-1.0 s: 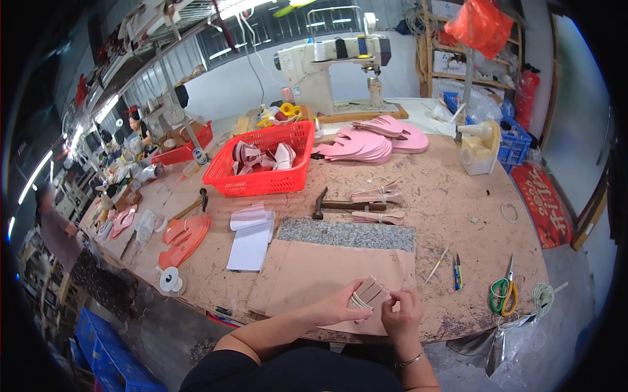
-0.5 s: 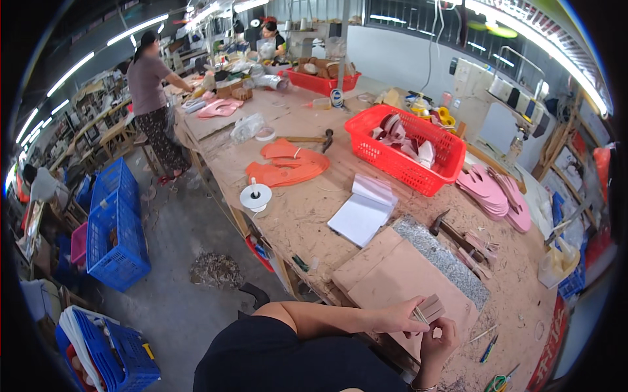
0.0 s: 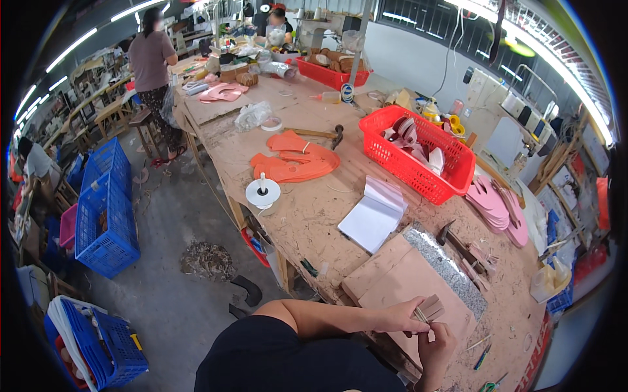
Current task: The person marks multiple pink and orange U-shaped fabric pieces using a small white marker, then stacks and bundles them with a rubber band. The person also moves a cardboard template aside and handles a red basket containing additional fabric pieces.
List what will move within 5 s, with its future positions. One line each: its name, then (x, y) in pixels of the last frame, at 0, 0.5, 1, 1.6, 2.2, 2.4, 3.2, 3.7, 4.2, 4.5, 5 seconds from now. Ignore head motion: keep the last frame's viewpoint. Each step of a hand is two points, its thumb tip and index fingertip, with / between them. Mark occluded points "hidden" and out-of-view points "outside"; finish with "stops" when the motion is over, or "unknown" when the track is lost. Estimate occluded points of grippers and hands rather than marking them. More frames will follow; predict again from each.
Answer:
bundle of small pink fabric strips: (429, 310) (430, 331) (431, 308) (443, 299) (437, 307) stops
pale rubber band: (421, 315) (463, 337) (494, 352) stops
white tape roll: (271, 123) (271, 123) (271, 123) (271, 123) (271, 123) (274, 125) (286, 130) (269, 143) stops
red plastic basket with fabric pieces: (417, 154) (417, 154) (417, 154) (417, 154) (417, 154) (417, 154) (417, 154) (417, 154) (417, 154) (418, 149) (405, 148)
left hand: (429, 328)/(431, 302) (421, 347)/(432, 328) (429, 325)/(434, 301) (419, 332)/(431, 303) (258, 136)/(263, 130) (266, 131)/(273, 124) (280, 146)/(281, 140) (275, 152)/(280, 139) (435, 210)/(438, 199) (430, 202)/(445, 181) (447, 159)/(446, 155)
right hand: (426, 329)/(430, 327) (499, 317)/(499, 318) (483, 333)/(487, 329) (431, 298)/(451, 285) (395, 329)/(415, 318) (394, 325)/(407, 316) (394, 322)/(407, 314) (388, 324)/(402, 316) (399, 336)/(424, 317) (398, 335)/(430, 322) (414, 333)/(439, 330)

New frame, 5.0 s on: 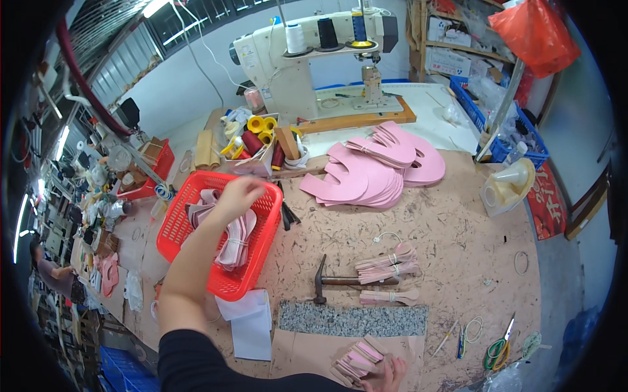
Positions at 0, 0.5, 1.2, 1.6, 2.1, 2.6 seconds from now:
pair of white tape rolls: (300, 157) (298, 157) (278, 129) (321, 182) (361, 217) (358, 229)
left hand: (264, 199)/(263, 191) (291, 166)/(294, 160) (280, 140)/(279, 137) (325, 200)/(324, 196) (352, 241)/(361, 235) (347, 255)/(358, 246)
right hand: (361, 380)/(386, 361) (376, 376)/(386, 365) (368, 379)/(380, 367) (378, 325)/(391, 311) (355, 240)/(357, 228) (352, 253)/(352, 240)

